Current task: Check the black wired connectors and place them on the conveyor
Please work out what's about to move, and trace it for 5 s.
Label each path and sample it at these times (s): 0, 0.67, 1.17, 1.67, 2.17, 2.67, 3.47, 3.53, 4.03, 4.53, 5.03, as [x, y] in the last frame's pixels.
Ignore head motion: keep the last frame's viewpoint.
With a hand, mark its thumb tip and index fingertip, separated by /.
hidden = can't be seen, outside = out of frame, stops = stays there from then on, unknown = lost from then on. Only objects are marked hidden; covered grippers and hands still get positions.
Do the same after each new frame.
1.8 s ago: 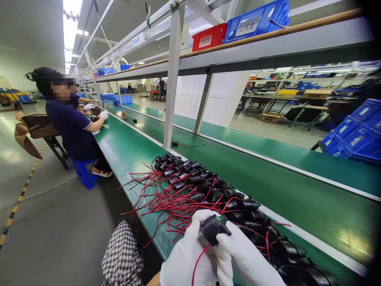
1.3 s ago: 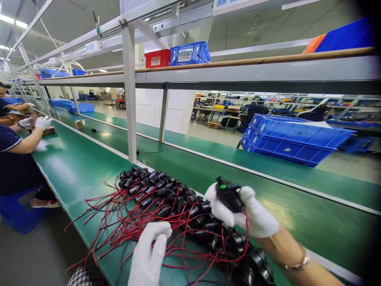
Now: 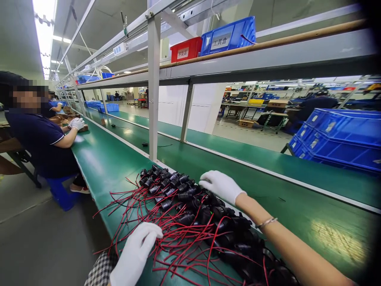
black connector with red wire: [229, 185] [186, 206] stops
left hand: [156, 229]/[162, 237] [174, 229]/[176, 219] outside/[201, 282] outside [173, 264]/[196, 269] [179, 270]/[208, 274] outside outside/[208, 281] [166, 271]/outside [177, 257]/[192, 263] [166, 263]/[180, 281]
right hand: [201, 184]/[204, 181] [180, 223]/[179, 223] outside/[196, 273] outside [195, 283]/[183, 250] [204, 284]/[190, 259] outside outside outside/[186, 260] [226, 254]/[219, 234] [253, 197]/[255, 194]

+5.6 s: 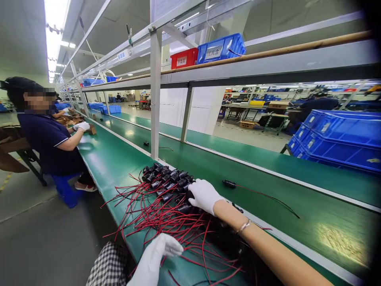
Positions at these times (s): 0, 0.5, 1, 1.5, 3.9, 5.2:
black connector with red wire: [192, 193] [187, 256] [190, 248] [184, 247] [224, 231] [163, 162]
left hand: [169, 233]/[181, 247] [180, 238]/[201, 259] [188, 242]/[198, 240] [178, 232]/[194, 229] [187, 243]/[204, 254] [173, 240]/[182, 250]
right hand: [189, 198]/[192, 193] [201, 248]/[181, 233] [198, 257]/[184, 209] [191, 257]/[179, 216] [208, 237]/[203, 223] [174, 213]/[180, 206]

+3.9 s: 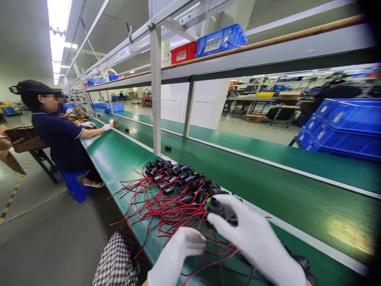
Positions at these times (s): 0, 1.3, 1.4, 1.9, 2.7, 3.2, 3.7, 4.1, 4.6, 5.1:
black connector with red wire: [219, 209] [126, 141] stops
black connector with red wire: hidden [178, 194] [177, 195] [169, 228] [155, 228] [165, 236] [178, 236] [165, 224] [160, 221] [294, 134]
left hand: [188, 224]/[205, 235] [176, 222]/[184, 232] [170, 216]/[180, 225] [183, 223]/[191, 233] [173, 210]/[193, 227] [197, 252]/[190, 227] [207, 256]/[193, 226] [192, 242]/[184, 225] [173, 217]/[195, 236] [170, 206]/[178, 209]
right hand: [208, 219]/[204, 208] [178, 203]/[183, 196] [179, 203]/[183, 196] [188, 250]/[182, 223] [187, 229]/[179, 210] [193, 258]/[189, 209] [195, 244]/[189, 226] [196, 228]/[185, 216] [184, 223]/[180, 212] [275, 145]/[274, 144]

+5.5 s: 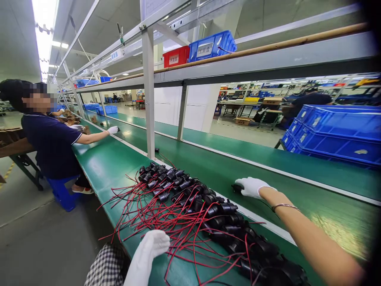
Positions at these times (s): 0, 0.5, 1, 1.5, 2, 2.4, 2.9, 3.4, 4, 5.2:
black connector with red wire: [238, 188] [122, 143] stops
black connector with red wire: hidden hidden [163, 193] [154, 223] [158, 245] [165, 249] [166, 264] [173, 246] [173, 245] [168, 242]
left hand: [160, 228]/[165, 233] [169, 237]/[171, 243] [160, 241]/[164, 250] [142, 223]/[153, 223] [169, 251]/[162, 245] [162, 253]/[183, 270] [167, 263]/[186, 259] [165, 236]/[196, 262] [185, 261]/[189, 244] [157, 235]/[181, 266]
right hand: [231, 183]/[235, 183] [181, 173]/[185, 171] [157, 199]/[163, 191] [158, 225]/[158, 205] [176, 252]/[160, 223] [176, 259]/[167, 221] [180, 246]/[174, 251] [174, 253]/[172, 229] [187, 257]/[177, 218] [171, 253]/[169, 237]

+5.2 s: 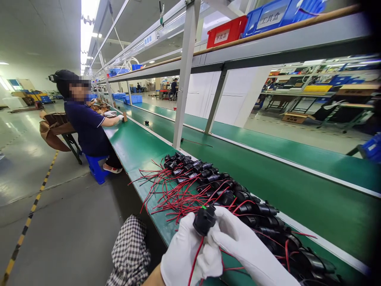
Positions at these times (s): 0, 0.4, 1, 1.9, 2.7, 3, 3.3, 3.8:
black connector with red wire: [205, 220] [377, 135] [235, 165] stops
black connector with red wire: hidden hidden hidden [190, 187] [220, 264] [217, 229] [212, 224] [219, 228]
left hand: [193, 212]/[216, 243] [184, 207]/[195, 213] [182, 219]/[182, 224] [184, 194]/[185, 185] [215, 268]/[237, 264] [207, 221]/[229, 245] [201, 217]/[219, 222] [206, 223]/[229, 231]
right hand: [206, 230]/[201, 218] [312, 151]/[317, 150] unknown

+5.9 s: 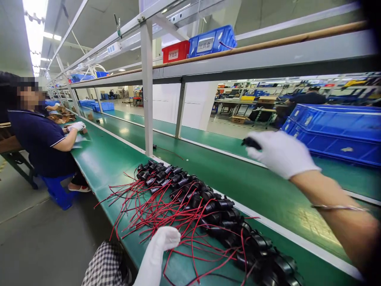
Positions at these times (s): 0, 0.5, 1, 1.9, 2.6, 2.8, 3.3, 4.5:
black connector with red wire: [252, 143] [212, 155] [177, 167] stops
black connector with red wire: hidden hidden [172, 176] [171, 239] [176, 258] [178, 268] [176, 256] [184, 258]
left hand: [173, 225]/[176, 232] [170, 238]/[173, 247] [145, 238]/[157, 242] [180, 250]/[170, 239] [173, 263]/[190, 258] [171, 273]/[194, 274] [171, 256]/[184, 259] [188, 264]/[187, 246]
right hand: [247, 149]/[246, 144] [196, 173]/[199, 172] [170, 178]/[174, 173] [185, 258]/[180, 246] [182, 260]/[178, 245] [186, 259]/[182, 261] [186, 270]/[174, 237] [186, 270]/[179, 236]

